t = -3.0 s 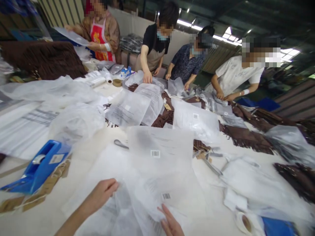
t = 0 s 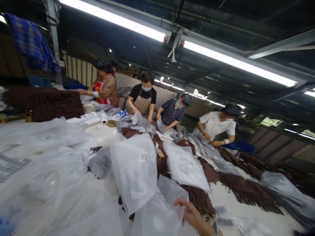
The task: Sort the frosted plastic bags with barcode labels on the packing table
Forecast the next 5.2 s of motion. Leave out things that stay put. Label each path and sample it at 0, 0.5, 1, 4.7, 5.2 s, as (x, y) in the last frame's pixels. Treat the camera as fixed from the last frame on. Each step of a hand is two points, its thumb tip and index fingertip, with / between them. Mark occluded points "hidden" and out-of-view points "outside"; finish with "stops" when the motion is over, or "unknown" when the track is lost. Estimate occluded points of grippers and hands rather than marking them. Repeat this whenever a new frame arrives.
frosted bag with barcode and print: (134, 170) (126, 165) (141, 162) (140, 182) (114, 183)
right hand: (181, 211)/(173, 206) (140, 186)/(132, 178) (161, 179)/(156, 177) unknown

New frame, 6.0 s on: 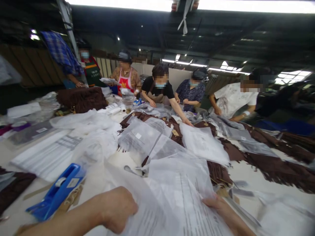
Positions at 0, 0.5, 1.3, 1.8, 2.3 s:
bunch of frosted barcode bags: (182, 200) (185, 200) (169, 190) (170, 192) (166, 186)
frosted bag with barcode and print: (140, 206) (143, 195) (122, 185) (137, 170) (131, 149)
left hand: (119, 222)/(127, 223) (122, 183)/(127, 191) (123, 170)/(121, 177) (136, 174)/(146, 176) (123, 137)/(123, 139)
right hand: (202, 199)/(198, 195) (198, 195)/(196, 192) (190, 189)/(184, 183) (186, 191)/(181, 186) (183, 191)/(179, 187)

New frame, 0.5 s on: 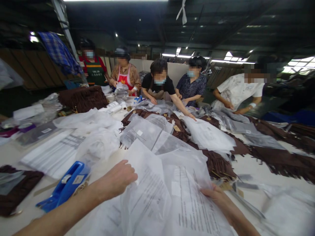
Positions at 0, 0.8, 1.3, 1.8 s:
bunch of frosted barcode bags: (187, 195) (171, 185) (172, 187) (169, 182)
frosted bag with barcode and print: (145, 190) (123, 181) (138, 166) (131, 146)
left hand: (124, 179)/(130, 186) (123, 167)/(122, 173) (137, 170)/(147, 172) (123, 134)/(123, 137)
right hand: (200, 190)/(198, 188) (192, 184)/(186, 178) (188, 186)/(183, 181) (185, 186)/(181, 183)

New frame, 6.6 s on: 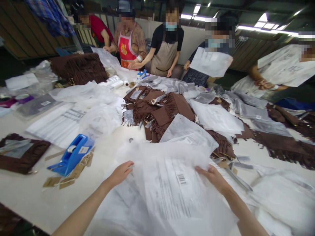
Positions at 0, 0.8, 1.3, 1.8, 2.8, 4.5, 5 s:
bunch of frosted barcode bags: (175, 190) (227, 160) (237, 186) (248, 214) (208, 198) (218, 214) (168, 211)
frosted bag with barcode and print: (123, 200) (123, 200) (130, 203) (143, 212) (129, 214) stops
left hand: (132, 170)/(135, 166) (119, 224)/(123, 205) (141, 213)/(141, 215) (120, 193)/(120, 192) (162, 188)/(162, 165) outside/(162, 207) (139, 208)/(143, 192)
right hand: (195, 168)/(195, 167) (247, 179)/(252, 181) unknown

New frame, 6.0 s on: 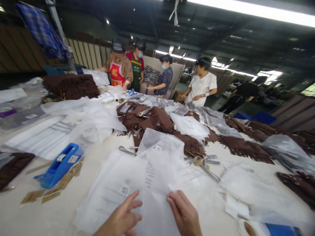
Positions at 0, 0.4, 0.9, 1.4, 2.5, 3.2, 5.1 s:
bunch of frosted barcode bags: (162, 187) (153, 191) (189, 186) (187, 185) (192, 196) (186, 195) (204, 216)
frosted bag with barcode and print: (116, 190) (116, 190) (126, 188) (129, 186) (124, 183) (129, 191) (134, 141)
left hand: (134, 213)/(137, 199) (137, 191)/(141, 191) (106, 208)/(110, 211) (107, 198)/(110, 196) (103, 185)/(102, 186) (102, 181)/(99, 174) (109, 186)/(130, 167)
right hand: (170, 200)/(167, 198) (148, 209)/(140, 207) (208, 194)/(206, 185) (205, 192)/(203, 184) (213, 202)/(211, 192) (204, 192)/(201, 185) (216, 217)/(212, 211)

